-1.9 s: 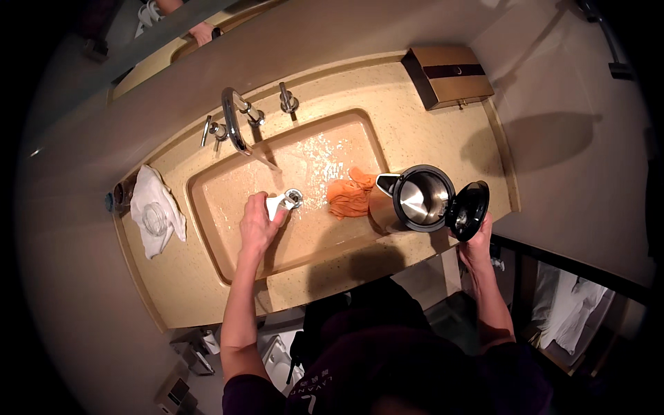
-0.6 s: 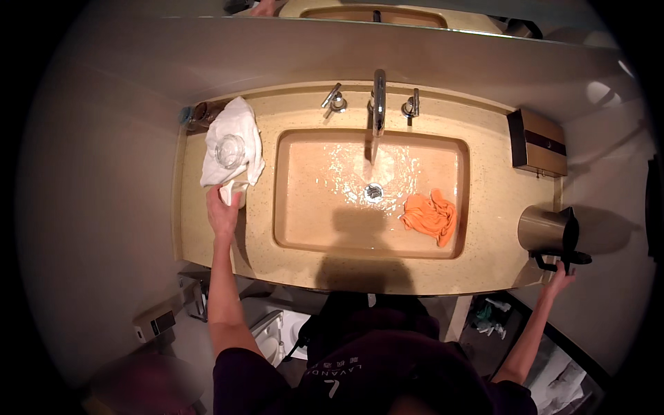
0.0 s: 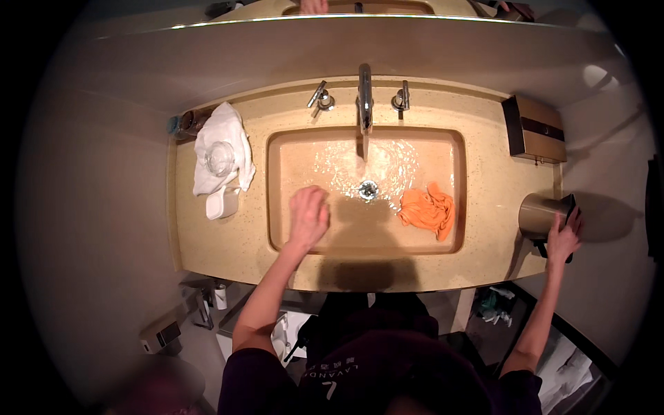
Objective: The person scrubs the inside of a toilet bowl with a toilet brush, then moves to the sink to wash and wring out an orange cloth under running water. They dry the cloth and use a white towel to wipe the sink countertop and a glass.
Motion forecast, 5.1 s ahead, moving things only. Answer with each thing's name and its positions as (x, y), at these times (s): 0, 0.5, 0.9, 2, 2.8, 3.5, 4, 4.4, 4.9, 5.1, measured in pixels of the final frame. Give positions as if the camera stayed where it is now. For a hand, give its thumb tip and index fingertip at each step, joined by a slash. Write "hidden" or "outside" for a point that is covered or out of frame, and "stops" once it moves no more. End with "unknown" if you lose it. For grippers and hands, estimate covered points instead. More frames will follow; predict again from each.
orange cloth: (426, 211) (419, 204) (371, 209) (393, 213) (385, 227) (379, 218) (376, 191) (367, 192) (366, 207) (365, 207)
left hand: (324, 206)/(324, 194) (373, 210)/(372, 188) (352, 202)/(359, 187) (368, 230)/(367, 215) (350, 230)/(342, 229) (338, 237)/(341, 222) (324, 197)/(323, 187) (341, 232)/(344, 223) (317, 204)/(320, 193) (308, 236)/(307, 230)
right hand: (560, 214)/(577, 207) (422, 223)/(421, 194) (380, 226)/(370, 197) (419, 222)/(419, 208) (415, 244)/(416, 236) (416, 215)/(415, 209) (455, 156)/(447, 150) (448, 200)/(445, 194) (409, 191)/(404, 179) (417, 191)/(417, 185)

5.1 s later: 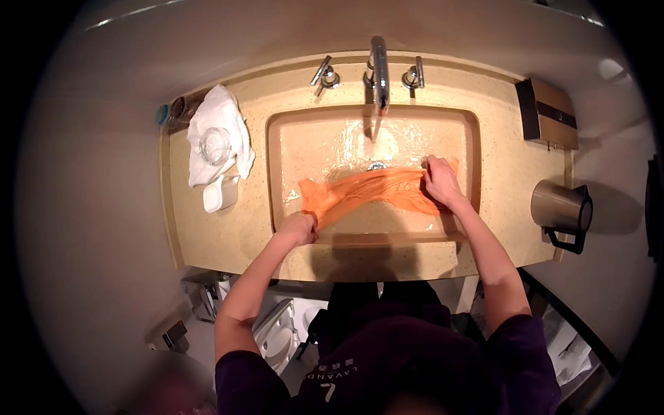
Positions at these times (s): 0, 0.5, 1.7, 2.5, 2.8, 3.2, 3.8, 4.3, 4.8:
orange cloth: (373, 191) (392, 192) (386, 178) (378, 180) (384, 171) (327, 176) (366, 142) (376, 218) (374, 202)
left hand: (313, 223)/(312, 216) (368, 201)/(365, 195) (313, 164)/(312, 169) (318, 154)/(319, 136) (392, 192)/(385, 150) (373, 168)/(366, 165) (357, 174)/(358, 165) (381, 262)/(383, 235) (359, 178)/(376, 176)
right hand: (428, 174)/(427, 167) (459, 172)/(455, 168) (465, 151)/(465, 151) (449, 149)/(450, 137) (442, 198)/(439, 189) (433, 224)/(430, 221) (434, 228)/(431, 225) (372, 196)/(364, 188) (393, 194)/(368, 190)

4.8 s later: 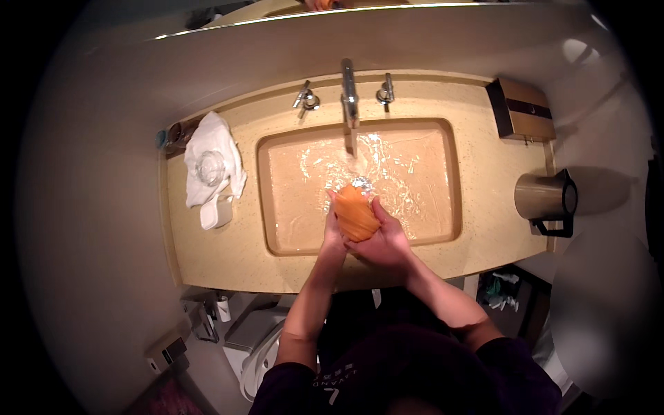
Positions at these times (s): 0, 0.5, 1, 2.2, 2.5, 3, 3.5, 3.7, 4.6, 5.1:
orange cloth: (356, 213) (355, 209) (369, 203) (377, 207) (379, 208) (350, 221) (344, 226) (341, 227) (349, 235) (323, 229)
left hand: (340, 192)/(356, 189) (358, 179)/(355, 179) (329, 160)/(358, 149) (386, 234)/(398, 221) (374, 201)/(376, 192) (361, 176)/(367, 191) (377, 181)/(368, 199) (370, 187)/(362, 203) (364, 203)/(362, 216) (333, 206)/(330, 198)
right hand: (372, 202)/(348, 201) (353, 226)/(361, 214) (388, 196)/(356, 192) (380, 231)/(368, 221) (389, 198)/(384, 180) (333, 280)/(333, 267) (324, 284)/(324, 270) (322, 278)/(321, 268) (328, 269)/(331, 263) (429, 238)/(446, 218)

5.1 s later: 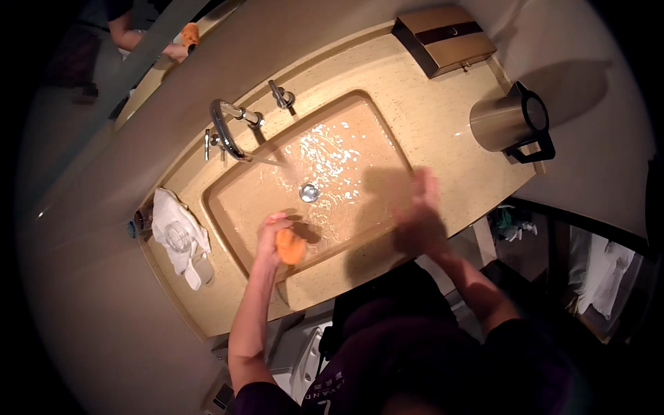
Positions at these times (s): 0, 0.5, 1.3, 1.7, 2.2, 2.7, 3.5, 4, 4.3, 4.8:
orange cloth: (290, 246) (279, 265) (239, 201) (240, 195) (250, 210) (313, 295) (332, 275) (338, 286) (334, 305) (389, 365)
left hand: (291, 222)/(286, 216) (275, 238)/(269, 230) (233, 174)/(229, 162) (219, 169)/(201, 162) (240, 186)/(234, 170) (305, 270)/(301, 251) (314, 252)/(309, 242) (325, 275)/(307, 273) (330, 315)/(312, 313) (389, 369)/(379, 365)
right hand: (392, 218)/(402, 191) (377, 121)/(399, 83) (385, 187)/(390, 164) (385, 190)/(387, 166) (413, 145)/(372, 148) (324, 212)/(324, 199) (331, 254)/(328, 245) (352, 301)/(333, 275) (347, 316)/(334, 296) (401, 359)/(379, 356)

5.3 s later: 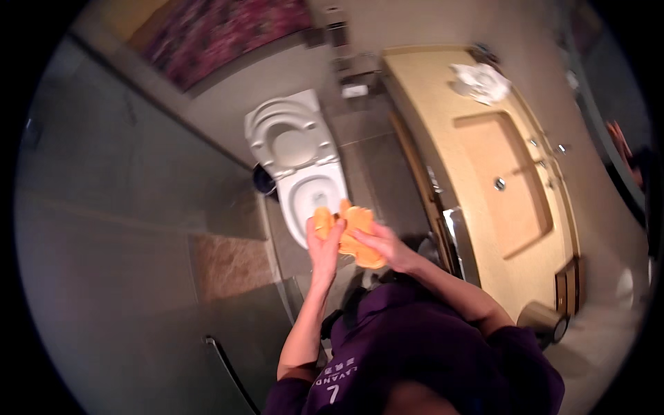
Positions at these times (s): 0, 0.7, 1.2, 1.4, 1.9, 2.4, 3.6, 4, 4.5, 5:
small white cup: (463, 86) (463, 86) (463, 86) (463, 86) (463, 86) (463, 86) (462, 83) (447, 70) (446, 60) (441, 55)
orange cloth: (351, 232) (347, 255) (341, 245) (340, 245) (359, 240) (407, 168) (532, 285) stops
left hand: (339, 221)/(329, 216) (343, 239)/(344, 225) (346, 213)/(350, 207) (347, 205)/(353, 201) (362, 193)/(363, 189) (423, 141)/(425, 146) (462, 98)/(470, 80) (440, 75)/(450, 68) (442, 68)/(453, 55) (475, 100)/(492, 90)
right hand: (355, 232)/(348, 225) (394, 213)/(398, 207) (500, 192)/(501, 189) (494, 188)/(494, 188) (499, 187)/(499, 189) (419, 155)/(425, 134) (483, 143)/(490, 136) (475, 104)/(489, 105) (476, 107)/(491, 110) (476, 102)/(484, 113)

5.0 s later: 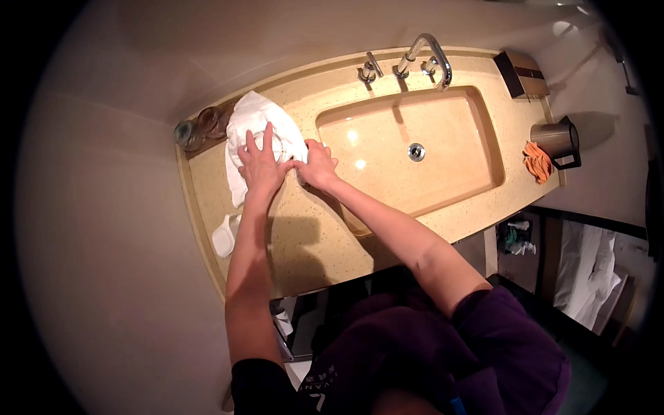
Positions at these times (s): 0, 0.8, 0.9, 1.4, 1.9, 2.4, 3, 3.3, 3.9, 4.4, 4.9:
white towel: (264, 135) (279, 178) (288, 187) (291, 195) (284, 211) (279, 203) (276, 199) (278, 198) (281, 207) (274, 204) (288, 203)
round clear glass dish: (266, 148) (269, 230) (270, 243) (281, 252) (288, 261) (287, 246) (304, 258) (303, 244) (292, 234) (300, 243) (314, 221)
left hand: (291, 166)/(270, 128) (260, 233)/(249, 208) (261, 248)/(251, 219) (244, 253)/(268, 228) (265, 246)/(289, 236) (291, 242)/(272, 225) (277, 242)/(302, 234) (283, 235)/(278, 221) (280, 226)/(289, 228) (291, 241)/(304, 245) (307, 226)/(299, 231)
right hand: (293, 163)/(306, 146) (312, 203)/(284, 171) (330, 200)/(297, 176) (322, 208)/(307, 201) (307, 280)/(292, 274) (305, 268)/(295, 265) (299, 240)/(291, 228) (305, 232)/(299, 217) (301, 226)/(306, 222) (281, 224)/(273, 216) (319, 209)/(314, 201)

